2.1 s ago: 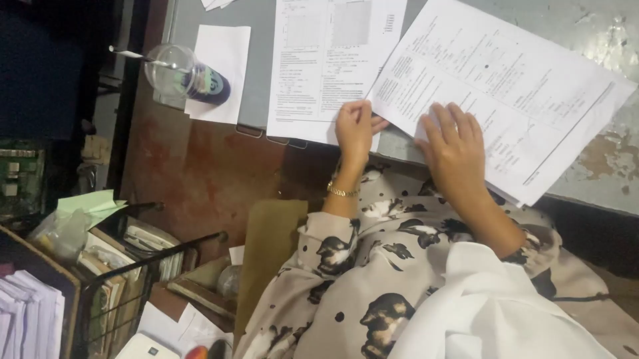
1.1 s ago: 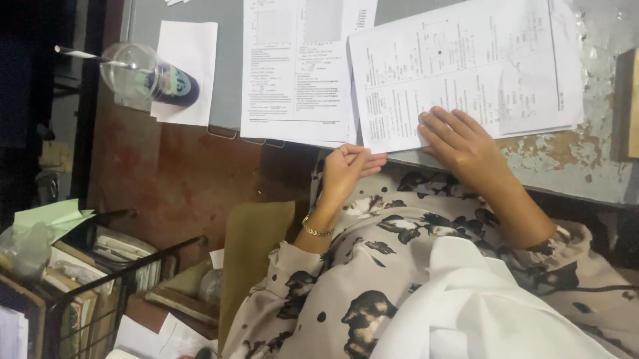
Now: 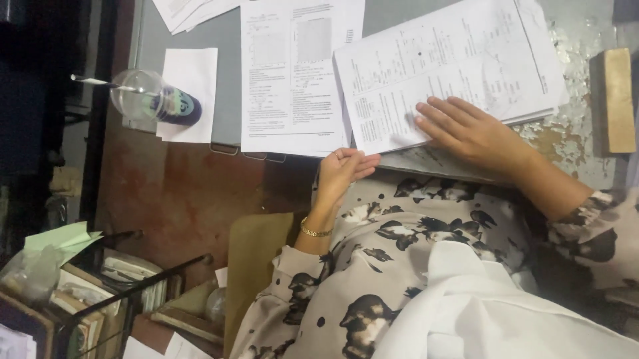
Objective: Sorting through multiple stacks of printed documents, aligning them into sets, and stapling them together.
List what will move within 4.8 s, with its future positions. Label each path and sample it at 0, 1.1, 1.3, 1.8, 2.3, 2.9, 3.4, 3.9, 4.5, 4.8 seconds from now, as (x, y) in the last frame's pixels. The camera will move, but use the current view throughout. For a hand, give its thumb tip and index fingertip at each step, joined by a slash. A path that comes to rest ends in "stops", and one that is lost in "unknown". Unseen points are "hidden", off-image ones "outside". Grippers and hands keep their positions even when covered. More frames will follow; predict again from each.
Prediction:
stack of printed text sheets: (449, 74) (439, 64) (433, 63) (442, 63) (446, 74) (466, 98) (464, 100) (464, 103) (470, 109) (470, 109)
left hand: (362, 155)/(363, 152) (366, 155)/(365, 152) (367, 153)/(365, 150) (361, 153)/(362, 150) (360, 154)/(360, 151) (359, 154)/(360, 153) (360, 152)/(357, 157) (361, 153)/(360, 155) (372, 151)/(359, 142) (376, 151)/(361, 143)
right hand: (434, 146)/(412, 124) (426, 134)/(409, 115) (413, 141)/(397, 125) (441, 112)/(423, 102) (433, 143)/(407, 134) (436, 164)/(421, 154) (434, 163)/(423, 157) (422, 164)/(421, 158) (420, 165)/(403, 151) (421, 164)/(403, 152)

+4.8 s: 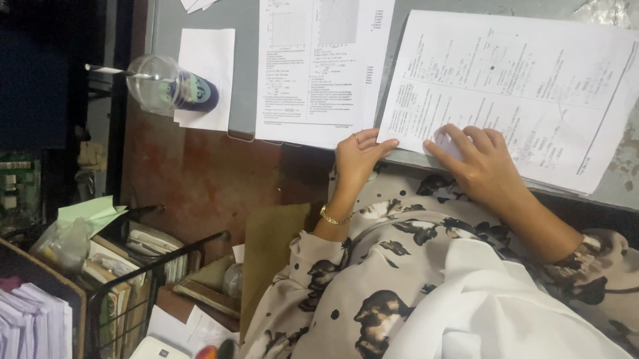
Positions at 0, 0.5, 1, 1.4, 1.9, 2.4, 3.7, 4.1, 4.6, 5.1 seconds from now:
left hand: (398, 144)/(383, 133) (398, 137)/(384, 132) (387, 129)/(385, 138) (384, 126)/(386, 138) (385, 128)/(384, 140) (387, 129)/(386, 139) (388, 154)/(387, 163) (430, 180)/(433, 171) (442, 170)/(440, 170) (439, 170)/(441, 168)
right hand: (448, 157)/(428, 144) (439, 161)/(415, 145) (435, 159)/(413, 145) (416, 154)/(397, 131) (403, 149)/(387, 125) (398, 147)/(386, 111) (451, 167)/(448, 163) (449, 164)/(446, 161) (451, 166)/(442, 159) (465, 176)/(456, 159)

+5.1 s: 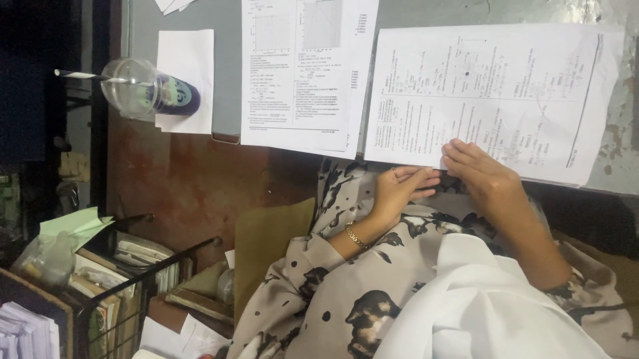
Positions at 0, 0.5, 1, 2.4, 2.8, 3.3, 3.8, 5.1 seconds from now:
right hand: (454, 176)/(445, 160) (456, 186)/(446, 158) (448, 171)/(445, 163) (441, 171)/(444, 166) stops

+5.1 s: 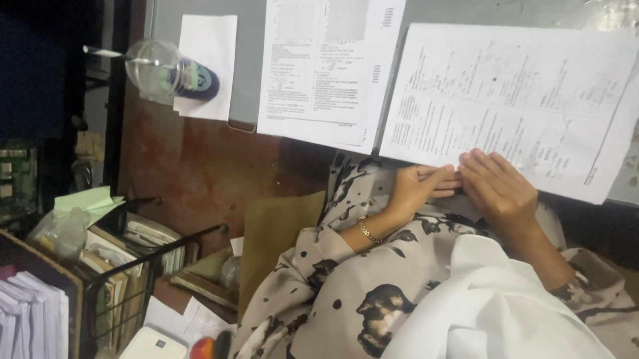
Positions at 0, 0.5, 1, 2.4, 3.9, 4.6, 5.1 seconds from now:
stack of printed text sheets: (509, 106) (518, 104) (514, 104) (520, 101) (519, 108) (524, 109) (525, 108)
left hand: (451, 170)/(456, 170) (405, 154)/(413, 165) (428, 173)/(437, 183) (406, 112)/(384, 124) (383, 169)/(384, 167) (402, 166)/(401, 162) (403, 167)/(401, 167)
right hand: (462, 177)/(462, 171) (470, 172)/(469, 168) (467, 170)/(468, 168) (468, 168)/(470, 168) (481, 180)/(485, 180) (483, 180)/(486, 181) (472, 194)/(470, 181)

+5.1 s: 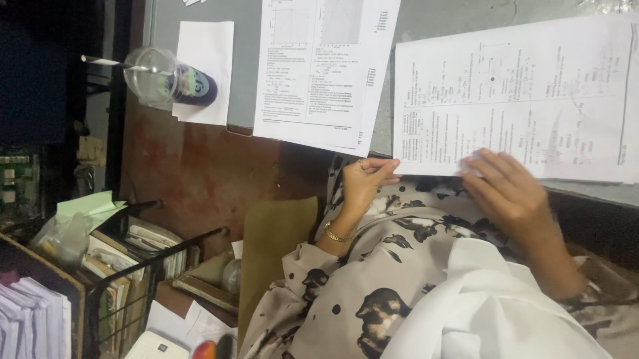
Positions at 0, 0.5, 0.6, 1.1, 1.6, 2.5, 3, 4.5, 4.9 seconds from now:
stack of printed text sheets: (516, 102) (515, 100) (516, 101) (517, 101) (523, 96) (533, 97) (532, 99) (530, 99) (536, 101)
left hand: (397, 163)/(395, 163) (399, 163)/(393, 162) (399, 164)/(392, 161) (398, 163)/(392, 161) (399, 166)/(391, 163) (402, 156)/(401, 151) (403, 156)/(399, 151) (404, 151)/(400, 152) (405, 161)/(405, 159)
right hand: (465, 189)/(463, 175) (442, 177)/(426, 171) (441, 178)/(427, 172) (439, 179)/(428, 174) (440, 176)/(432, 175) (442, 166)/(440, 165) (444, 169)/(446, 161) (489, 169)/(495, 165) (423, 161)/(401, 145)

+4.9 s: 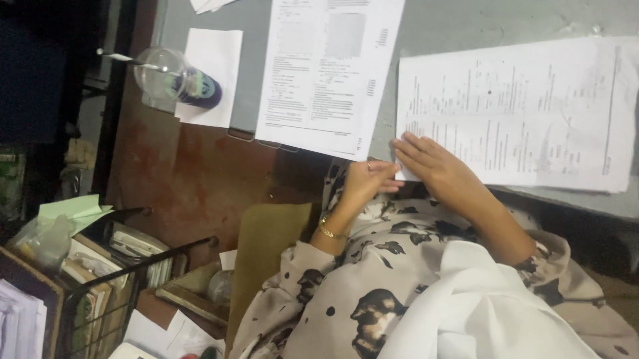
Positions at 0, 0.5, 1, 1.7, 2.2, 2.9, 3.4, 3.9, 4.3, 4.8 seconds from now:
stack of printed text sheets: (515, 116) (502, 116) (503, 116) (513, 116) (518, 114) (515, 113) (519, 109) (523, 104) (515, 109) (506, 115)
left hand: (397, 168)/(397, 167) (397, 169)/(393, 168) (397, 171)/(393, 169) (398, 172)/(392, 171) (390, 148)/(388, 151) (421, 92)/(433, 56) (440, 93)/(437, 57) (441, 93)/(440, 59) (450, 96)/(439, 57) (456, 99)/(445, 61)
right hand: (414, 168)/(394, 152) (402, 172)/(389, 148) (401, 173)/(389, 151) (412, 130)/(405, 106) (413, 129)/(406, 104) (455, 112)/(448, 74) (437, 64)/(441, 44) (464, 76)/(466, 45) (575, 67)/(605, 18) (630, 109)/outside

